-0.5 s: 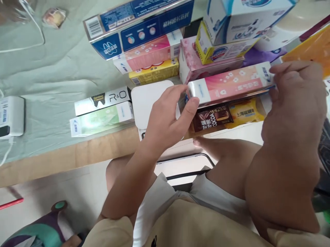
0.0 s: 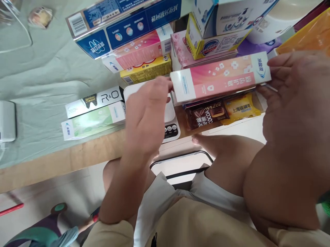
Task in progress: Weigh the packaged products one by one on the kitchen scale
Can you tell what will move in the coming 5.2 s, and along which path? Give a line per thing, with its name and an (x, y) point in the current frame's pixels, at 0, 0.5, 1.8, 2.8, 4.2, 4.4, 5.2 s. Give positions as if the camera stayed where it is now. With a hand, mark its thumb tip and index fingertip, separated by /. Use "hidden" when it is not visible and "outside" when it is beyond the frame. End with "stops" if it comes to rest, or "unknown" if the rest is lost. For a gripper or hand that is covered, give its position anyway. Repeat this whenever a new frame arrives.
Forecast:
pink floral toothpaste box: (221, 78) (124, 117) (130, 112) (78, 160) (105, 140) (98, 141) (98, 141)
blue Yunnan Baiyao toothpaste box: (219, 98) (219, 98) (219, 98) (219, 98) (219, 98) (219, 98) (227, 85)
left hand: (157, 72)/(174, 96) (40, 108)/(99, 117) (101, 114)/(106, 114) (70, 181)/(70, 154) unknown

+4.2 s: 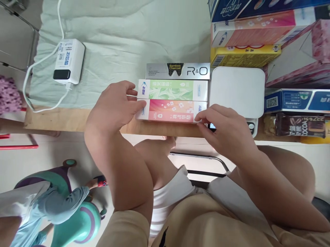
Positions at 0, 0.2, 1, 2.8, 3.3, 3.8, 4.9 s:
blue Yunnan Baiyao toothpaste box: (304, 101) (304, 101) outside (262, 82) (254, 84) (265, 87) (289, 84)
right hand: (202, 121)/(195, 122) (203, 123)/(199, 123) outside outside (317, 95)/(298, 87) (313, 98)/(296, 93) outside

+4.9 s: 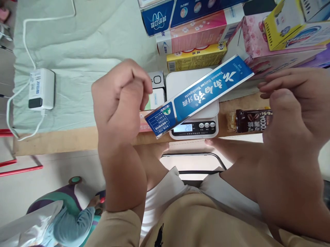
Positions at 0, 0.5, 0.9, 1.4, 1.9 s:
left hand: (142, 81)/(145, 104) (178, 121)/(174, 109) (182, 122)/(173, 113) (197, 109)/(181, 112) (158, 102)/(162, 96)
right hand: (269, 97)/(256, 92) (237, 106)/(231, 97) (221, 114)/(214, 101) (220, 115)/(212, 94) (227, 113)/(222, 98)

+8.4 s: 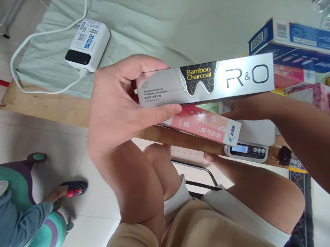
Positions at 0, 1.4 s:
silver R&O charcoal toothpaste box: (206, 81) (247, 112)
left hand: (182, 110)/(174, 80) (205, 140)/(202, 90)
right hand: (207, 121)/(202, 99) (266, 144)/(293, 79)

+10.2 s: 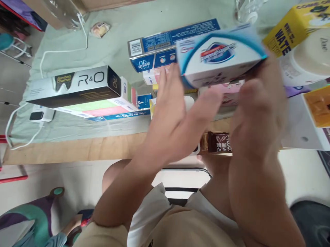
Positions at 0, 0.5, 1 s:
left hand: (222, 94)/(205, 65) (216, 83)/(222, 79) (151, 125)/(151, 111)

